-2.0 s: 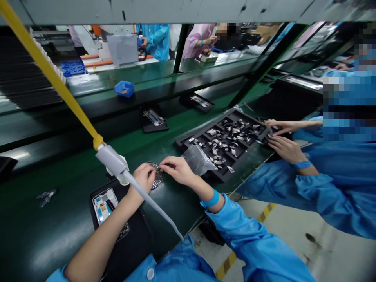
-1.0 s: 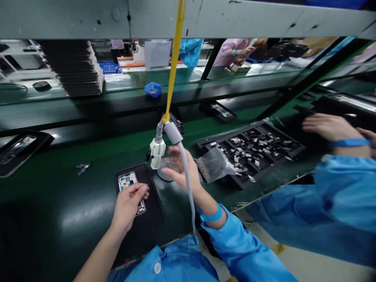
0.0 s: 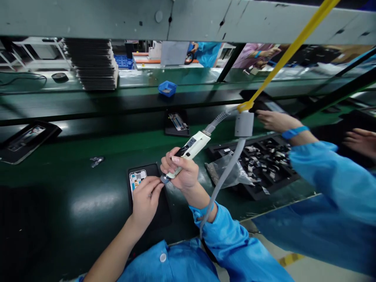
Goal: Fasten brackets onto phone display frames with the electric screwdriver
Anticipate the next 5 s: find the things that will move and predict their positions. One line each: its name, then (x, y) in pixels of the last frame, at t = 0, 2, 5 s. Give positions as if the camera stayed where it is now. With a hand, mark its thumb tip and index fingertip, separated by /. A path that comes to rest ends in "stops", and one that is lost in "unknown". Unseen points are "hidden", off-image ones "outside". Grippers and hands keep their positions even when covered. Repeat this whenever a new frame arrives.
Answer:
white electric screwdriver: (188, 153) (226, 144) (213, 149)
black tray holding a phone frame: (26, 140) (106, 106) hidden
left hand: (163, 182)/(164, 183) (119, 109)/(115, 110) (168, 103)/(163, 102)
right hand: (171, 157)/(173, 157) (206, 139)/(209, 142) (203, 140)/(202, 145)

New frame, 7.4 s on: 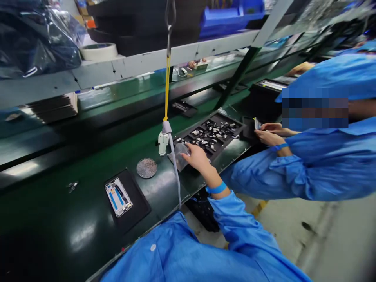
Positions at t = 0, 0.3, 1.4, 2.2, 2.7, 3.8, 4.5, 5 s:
round dish of screws: (146, 168) (146, 168) (150, 172) (151, 172) (149, 170) (145, 174) (145, 169) (158, 180)
clear plastic bag of screws: (180, 155) (177, 155) (155, 157) (155, 155) (154, 158) outside hidden hidden
right hand: (180, 152)/(184, 147) (179, 152)/(184, 153) (159, 152)/(165, 151) (159, 149)/(165, 149) (159, 155)/(165, 154) (158, 171)/(158, 169) (144, 182)/(145, 163) (157, 197)/(154, 179)

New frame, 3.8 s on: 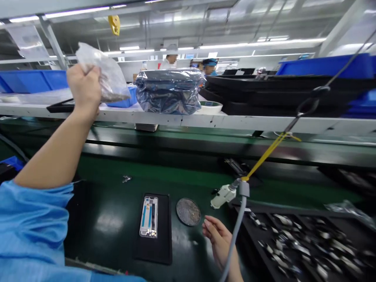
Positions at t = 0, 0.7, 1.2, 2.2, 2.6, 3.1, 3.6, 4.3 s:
round dish of screws: (188, 211) (187, 205) (196, 229) (198, 231) (198, 232) (195, 228) (198, 226) (198, 223)
right hand: (205, 221)/(203, 218) (179, 217)/(190, 199) (185, 248)/(191, 224) (214, 228)/(210, 229) (189, 271)/(187, 236) (189, 244)/(195, 219) (184, 253)/(183, 227) (190, 232)/(203, 210)

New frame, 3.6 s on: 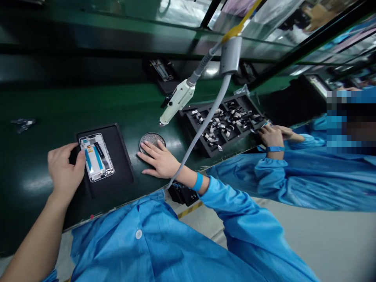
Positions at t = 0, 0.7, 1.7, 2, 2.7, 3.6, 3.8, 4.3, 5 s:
left hand: (84, 152)/(80, 146) (87, 139)/(84, 133) (86, 140)/(86, 135) (85, 140)/(87, 135) (126, 181)/(125, 166) (124, 180)/(121, 170) (126, 181)/(122, 171) (53, 127)/(42, 124) unknown
right hand: (145, 172)/(139, 153) (146, 154)/(155, 128) (146, 154)/(152, 132) (145, 158)/(152, 135) (113, 155)/(114, 155) (112, 153)/(106, 145) (111, 152)/(106, 143) (113, 150)/(108, 144) (118, 147)/(112, 143)

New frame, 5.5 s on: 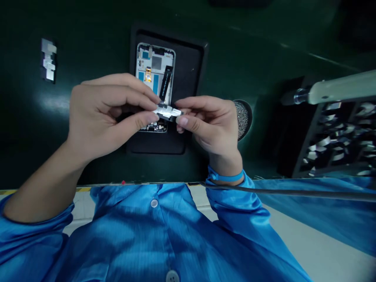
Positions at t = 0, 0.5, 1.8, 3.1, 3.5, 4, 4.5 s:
white electric screwdriver: (341, 88) (341, 88) (341, 88) (341, 88) outside outside outside
round dish of screws: (239, 120) (239, 120) (239, 120) (239, 120) (239, 120) (232, 116) (242, 136)
small black and silver bracket: (168, 113) (156, 125) (152, 127) (148, 123) (149, 121) stops
left hand: (159, 113)/(159, 111) (152, 126)/(153, 128) (145, 122)/(149, 122) (159, 153)/(169, 133) stops
right hand: (175, 120)/(172, 104) (167, 126)/(162, 130) (158, 125)/(159, 127) unknown

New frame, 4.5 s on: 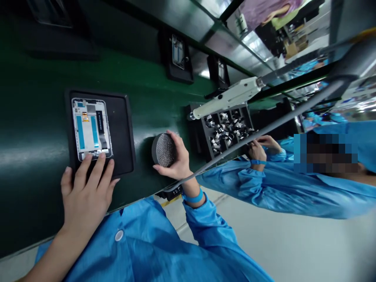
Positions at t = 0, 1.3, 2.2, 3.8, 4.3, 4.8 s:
white electric screwdriver: (228, 99) (222, 109) (195, 123) (130, 126) (134, 134) (146, 131)
round dish of screws: (164, 150) (160, 143) stops
small black and silver bracket: (94, 155) (97, 156) (97, 156) (103, 155) stops
left hand: (114, 180)/(115, 160) (116, 181)/(117, 159) (118, 181)/(117, 159) (119, 180)/(121, 163) (117, 181)/(123, 163) (120, 179)/(119, 163)
right hand: (152, 171)/(168, 135) (183, 112)/(180, 92) (161, 126)/(167, 124) (69, 148)/(81, 138) (66, 156)/(80, 147) unknown

